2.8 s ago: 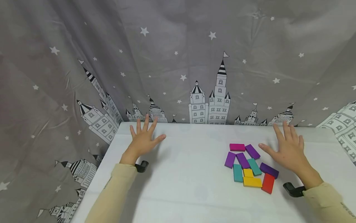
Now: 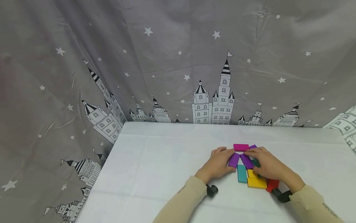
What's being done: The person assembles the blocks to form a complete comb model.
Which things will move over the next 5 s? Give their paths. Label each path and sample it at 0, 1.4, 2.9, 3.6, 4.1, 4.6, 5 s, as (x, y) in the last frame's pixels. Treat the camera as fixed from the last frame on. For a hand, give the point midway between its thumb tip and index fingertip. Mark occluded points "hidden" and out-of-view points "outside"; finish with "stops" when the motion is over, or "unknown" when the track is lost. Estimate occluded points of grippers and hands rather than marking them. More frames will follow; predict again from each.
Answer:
purple rectangular block: (234, 160) (217, 154) (193, 146) stops
purple rectangular block: (246, 161) (246, 161) (246, 158) (234, 147) (220, 140) (209, 134) (202, 131)
left hand: (229, 159) (212, 153) (186, 144) stops
right hand: (240, 162) (237, 162) (237, 158) (226, 147) (212, 140) (201, 134) (193, 130)

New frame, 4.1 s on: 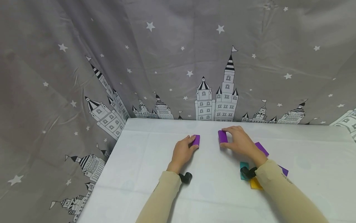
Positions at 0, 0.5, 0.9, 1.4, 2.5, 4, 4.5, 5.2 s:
purple rectangular block: (223, 138) (212, 131) (204, 128) (200, 130) stops
pink rectangular block: (245, 145) (245, 145) (245, 145) (245, 145) (245, 145) (245, 145) (240, 145) (237, 145)
right hand: (214, 137) (204, 131) (196, 127) (192, 128) (192, 127) (237, 142) (232, 145) (230, 145)

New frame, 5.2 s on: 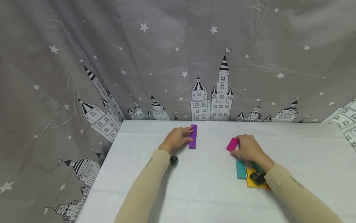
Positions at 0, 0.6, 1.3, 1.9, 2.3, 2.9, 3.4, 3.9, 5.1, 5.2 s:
pink rectangular block: (233, 144) (226, 143) (209, 146) (196, 154) (193, 155) stops
right hand: (226, 145) (220, 143) (203, 147) (191, 154) (188, 156) (185, 155) (184, 154) (185, 152) (243, 168) (244, 170)

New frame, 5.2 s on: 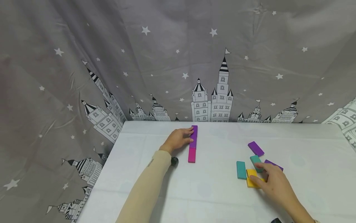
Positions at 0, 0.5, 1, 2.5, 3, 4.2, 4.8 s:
small yellow square block: (251, 173) (251, 173) (250, 169) (250, 170) (246, 164) (213, 162) (200, 165)
right hand: (244, 170) (243, 173) (243, 170) (244, 171) (240, 165) (208, 162) (195, 164)

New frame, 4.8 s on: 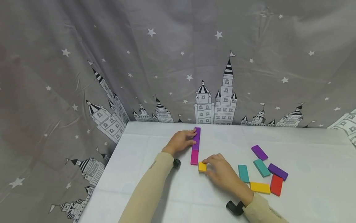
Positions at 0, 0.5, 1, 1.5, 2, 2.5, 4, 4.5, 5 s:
small yellow square block: (202, 167) (196, 170) (194, 170) stops
right hand: (197, 166) (191, 169) (189, 170) (187, 170) (187, 168) (189, 167) (237, 165) (236, 171) (236, 172)

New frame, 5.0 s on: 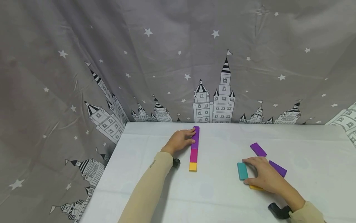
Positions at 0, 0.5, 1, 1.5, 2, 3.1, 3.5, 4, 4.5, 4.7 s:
teal rectangular block: (243, 171) (243, 170) (239, 169) (231, 171) (219, 174) (196, 181) (193, 182) (193, 182) (192, 180) (192, 179)
right hand: (235, 170) (235, 170) (232, 168) (224, 171) (212, 174) (189, 180) (186, 182) (186, 182) (186, 180) (186, 179)

